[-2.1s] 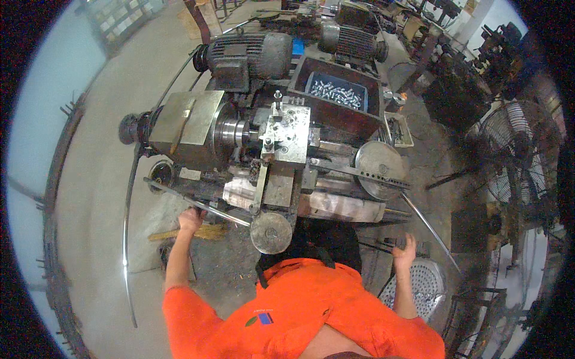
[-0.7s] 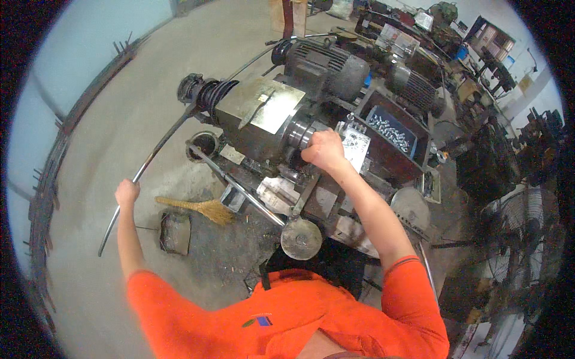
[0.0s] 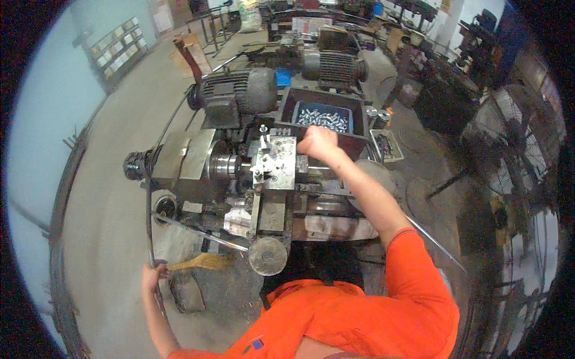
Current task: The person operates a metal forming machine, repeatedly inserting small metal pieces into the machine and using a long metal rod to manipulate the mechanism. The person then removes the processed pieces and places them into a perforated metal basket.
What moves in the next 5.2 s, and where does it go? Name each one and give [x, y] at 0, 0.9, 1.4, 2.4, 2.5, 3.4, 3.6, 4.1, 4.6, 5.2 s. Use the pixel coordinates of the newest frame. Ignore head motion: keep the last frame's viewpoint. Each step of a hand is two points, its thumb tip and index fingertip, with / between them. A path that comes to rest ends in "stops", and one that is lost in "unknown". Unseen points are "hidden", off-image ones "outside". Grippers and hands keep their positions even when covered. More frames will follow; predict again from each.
long curved metal clamp lever: [150, 247] [140, 218] [140, 218] [140, 218] [140, 218] [155, 257] [155, 253] [127, 246] [135, 250] [135, 250]
small metal piece: hidden hidden [413, 298] [310, 234] [302, 233] [246, 167] [243, 167] [247, 163] [247, 168] [247, 168]
left hand: [162, 266]/[160, 265] [153, 245]/[154, 246] [149, 248]/[149, 247] [304, 232]/[311, 242] [306, 234]/[305, 242] [165, 285]/[160, 284] [164, 281]/[160, 286] [123, 271]/[120, 269] [210, 250]/[202, 245] [173, 227]/[174, 227]
right hand: [302, 145]/[308, 142] [409, 310]/[411, 309] [408, 302]/[410, 301] [316, 254]/[309, 242] [314, 254]/[307, 242] [251, 174]/[250, 169] [249, 177]/[249, 171] [248, 176]/[254, 169] [356, 209]/[353, 196] [432, 254]/[436, 250]

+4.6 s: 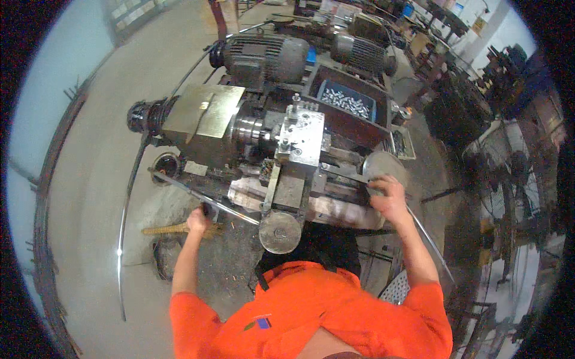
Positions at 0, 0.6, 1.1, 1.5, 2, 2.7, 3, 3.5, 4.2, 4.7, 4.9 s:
long curved metal clamp lever: [126, 211] [126, 211] [126, 211] [126, 211] [126, 211] [126, 211] [126, 211] [126, 211] [143, 208] [144, 188] [146, 190]
steel feed lever on large disc: [428, 237] [420, 238] [380, 245] [380, 244] [428, 227] [429, 233] stops
small metal piece: [267, 136] [267, 136] [267, 136] [267, 136] [267, 136] [267, 136] [267, 136] [260, 134] [253, 133] [350, 112] hidden
left hand: [206, 217]/[198, 211] [172, 188]/[172, 189] [178, 182]/[180, 185] [178, 180]/[181, 185] [183, 180]/[188, 186] [212, 211]/[206, 208] [205, 217]/[199, 208] [125, 217]/[121, 211] [148, 231]/[142, 240] [151, 220]/[147, 220] [151, 217]/[150, 215]
right hand: [373, 198]/[372, 185] [425, 256]/[429, 253] [368, 285]/[364, 280] [367, 284]/[368, 279] [427, 236]/[440, 228] [379, 258]/[380, 249] [387, 213]/[386, 203] [279, 151]/[277, 137] [262, 150]/[263, 142] [345, 124]/[347, 119] [351, 157]/[350, 141]

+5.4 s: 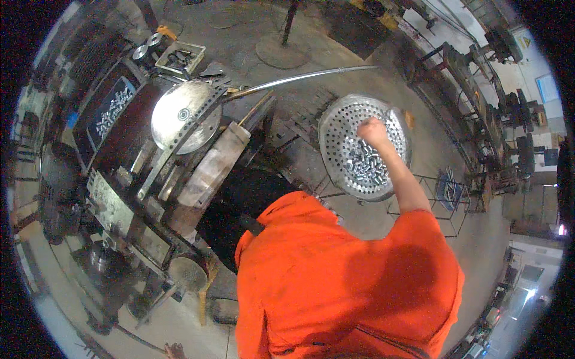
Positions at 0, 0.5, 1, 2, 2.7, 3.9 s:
long curved metal clamp lever: [139, 339] [146, 349] [169, 351] outside outside outside
small metal piece: hidden hidden [277, 148] [173, 264] [103, 242] [106, 243]
left hand: [166, 338]/[168, 339] [177, 343]/[175, 348] [181, 346]/[181, 355] [175, 262]/[184, 263] [180, 354]/[172, 358] [169, 339]/[164, 341]
right hand: [357, 129]/[359, 128] [346, 152]/[349, 151] [290, 149]/[280, 149] [199, 269]/[186, 270] [115, 241]/[111, 239] [120, 248]/[110, 247]

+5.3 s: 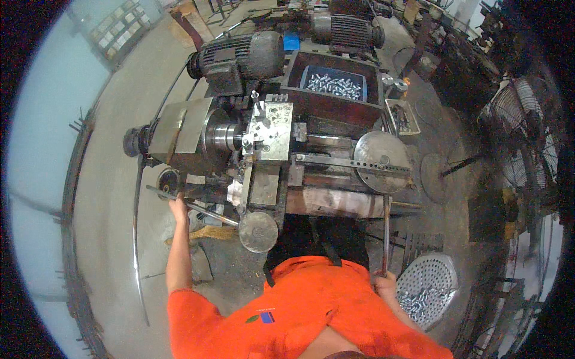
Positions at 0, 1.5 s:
steel feed lever on large disc: [387, 233] [436, 215]
steel cross-slide lever on small disc: [193, 206] [212, 204]
left hand: [180, 191]/[182, 193] [216, 218]/[209, 217]
right hand: [376, 278]/[374, 274] [393, 209]/[389, 196]

